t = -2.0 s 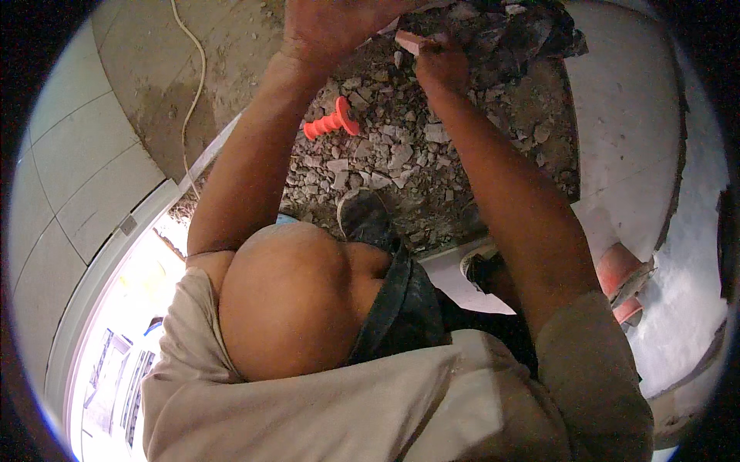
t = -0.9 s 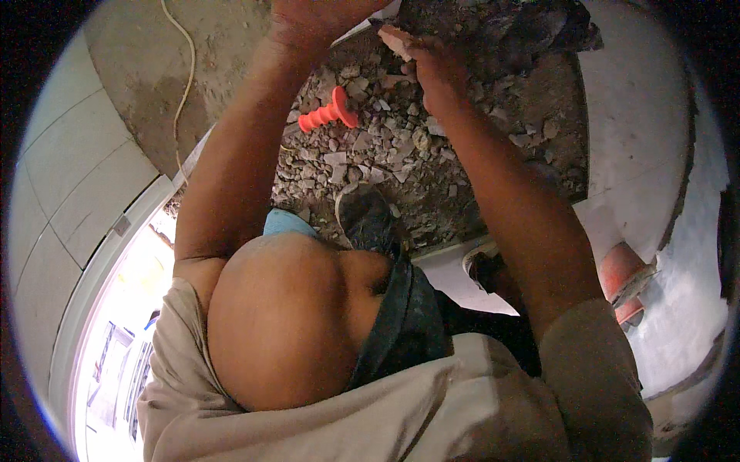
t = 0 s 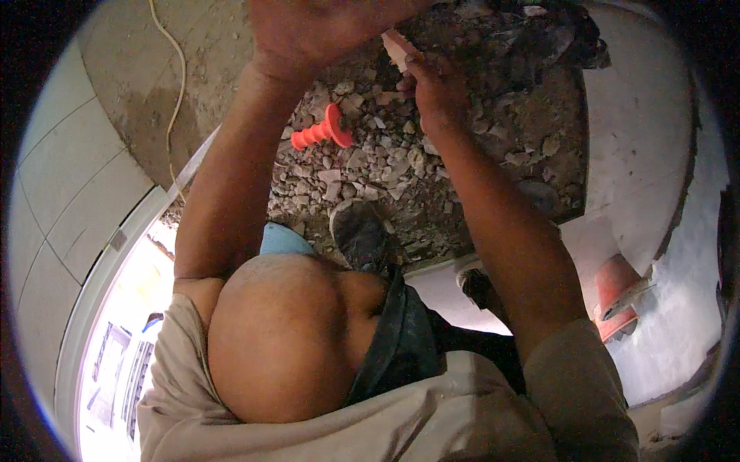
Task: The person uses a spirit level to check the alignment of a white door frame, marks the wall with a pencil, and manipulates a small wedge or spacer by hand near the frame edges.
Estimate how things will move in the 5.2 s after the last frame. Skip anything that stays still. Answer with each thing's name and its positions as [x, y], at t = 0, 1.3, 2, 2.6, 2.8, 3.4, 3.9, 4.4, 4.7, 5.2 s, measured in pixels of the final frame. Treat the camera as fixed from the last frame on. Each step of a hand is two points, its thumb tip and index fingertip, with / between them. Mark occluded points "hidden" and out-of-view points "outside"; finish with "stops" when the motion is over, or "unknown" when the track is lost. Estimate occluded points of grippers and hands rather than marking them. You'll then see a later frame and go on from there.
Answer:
small reddish-brown wedge: [399, 49] [411, 54] [398, 56] [398, 56] [398, 56] [398, 56] [409, 56] [381, 61] stops
left hand: outside [438, 4]/outside outside outside outside outside [280, 25]/[274, 13] [326, 67]/[344, 72] [435, 71]/[446, 69] [459, 172]/[477, 166]
right hand: [408, 58]/[409, 60] [401, 52]/[422, 45] [408, 27]/[414, 9] [407, 23]/[414, 12] [408, 22]/[414, 12] [456, 60]/[466, 59] [396, 64]/[406, 43] [433, 64]/[440, 50] [522, 113]/[518, 95] [450, 186]/[481, 174]

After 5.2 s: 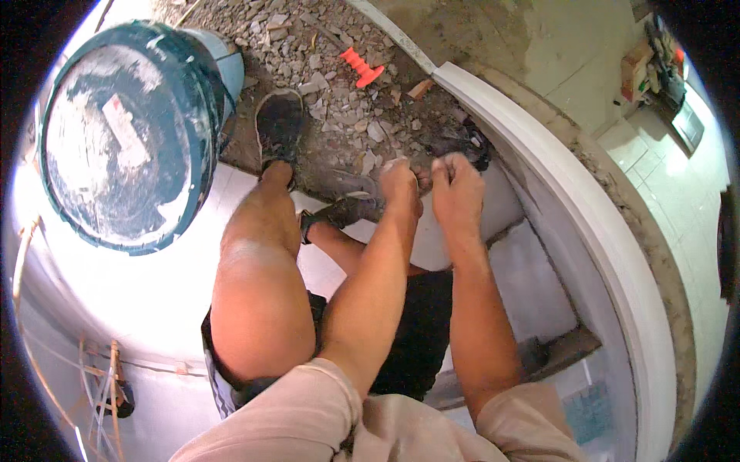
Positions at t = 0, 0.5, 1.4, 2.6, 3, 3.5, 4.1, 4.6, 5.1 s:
small reddish-brown wedge: [421, 88] [421, 88] [421, 88] [421, 88] [421, 88] [421, 88] hidden hidden [441, 46]
left hand: [401, 154]/[407, 159] [394, 143]/[409, 148] [463, 84]/[461, 97] [461, 85]/[467, 97] [461, 86]/[469, 97] [463, 86]/[472, 94] stops
right hand: [438, 164]/[442, 169] [476, 70]/[493, 67] [463, 98]/[477, 80] [462, 101]/[474, 79] [463, 102]/[474, 84] [465, 103]/[479, 87] [423, 86]/[426, 84] [418, 95]/[421, 93] [449, 43]/[447, 34]

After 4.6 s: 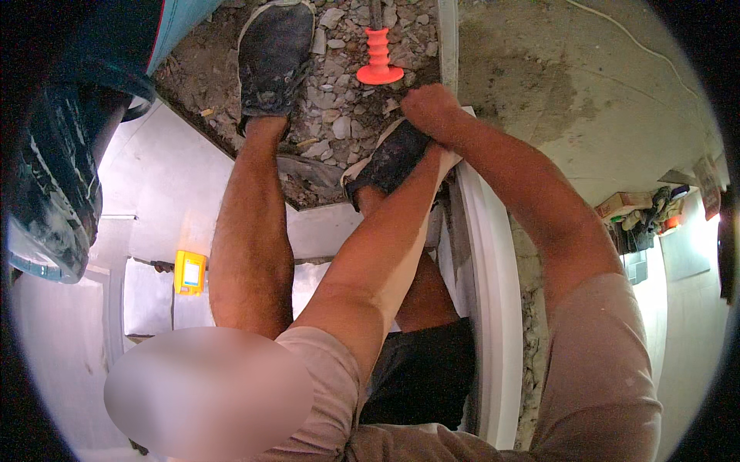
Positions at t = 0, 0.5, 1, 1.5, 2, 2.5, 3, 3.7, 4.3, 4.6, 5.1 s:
small reddish-brown wedge: hidden [481, 88] [474, 92] [475, 95] [464, 96] [467, 93] [459, 91] [465, 93] [457, 98] [467, 100] [459, 97]
right hand: [413, 111]/[417, 109] [491, 89]/[495, 77] [483, 96]/[490, 83] [487, 95]/[496, 91] [474, 86]/[487, 91] [475, 84]/[476, 78] [471, 85]/[467, 79] [478, 86]/[473, 82] [471, 94]/[464, 88] [475, 101]/[464, 92] [468, 108]/[458, 101]

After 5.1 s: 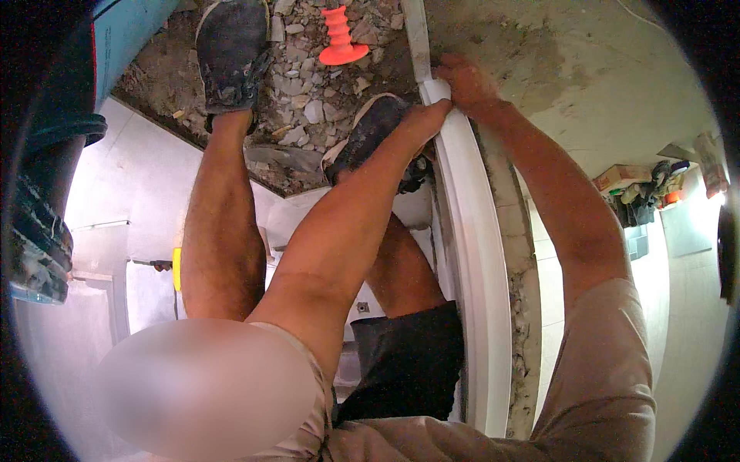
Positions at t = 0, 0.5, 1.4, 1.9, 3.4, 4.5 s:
left hand: [455, 103]/[447, 114] [448, 100]/[445, 111] [449, 103]/[445, 116] [443, 103]/[439, 112] [449, 104]/[446, 117] [412, 102]/[397, 115]
right hand: [449, 81]/[438, 74] [455, 85]/[438, 72] [455, 74]/[458, 72] [446, 70]/[444, 71] [445, 74]/[439, 67] [485, 64]/[495, 63]

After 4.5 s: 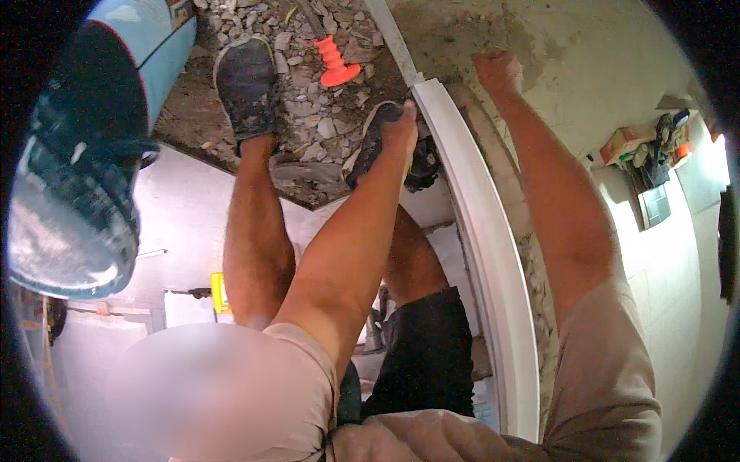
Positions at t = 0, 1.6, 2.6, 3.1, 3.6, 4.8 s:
left hand: [415, 108]/[405, 122] [209, 375]/[204, 357] outside outside unknown
right hand: [471, 64]/[480, 61] [307, 352]/[306, 352] [253, 327]/[264, 322] [339, 343]/[347, 337] [298, 344]/[303, 341] [338, 403]/[348, 407]

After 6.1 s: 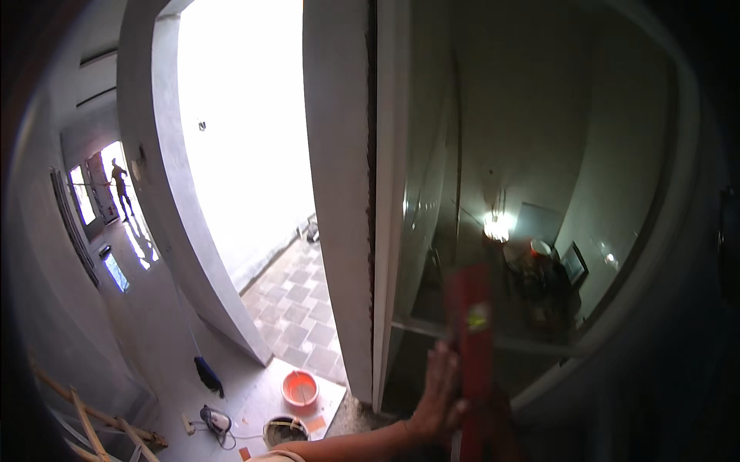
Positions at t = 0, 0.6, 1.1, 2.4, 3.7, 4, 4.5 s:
red spirit level: [474, 358] [587, 126] [575, 92] [560, 115] [559, 29] [553, 25] [552, 26]
left hand: [459, 397]/[440, 354] outside outside outside outside outside outside
right hand: [462, 401]/[454, 390] [576, 123]/[571, 124] [574, 58]/[575, 70] outside unknown

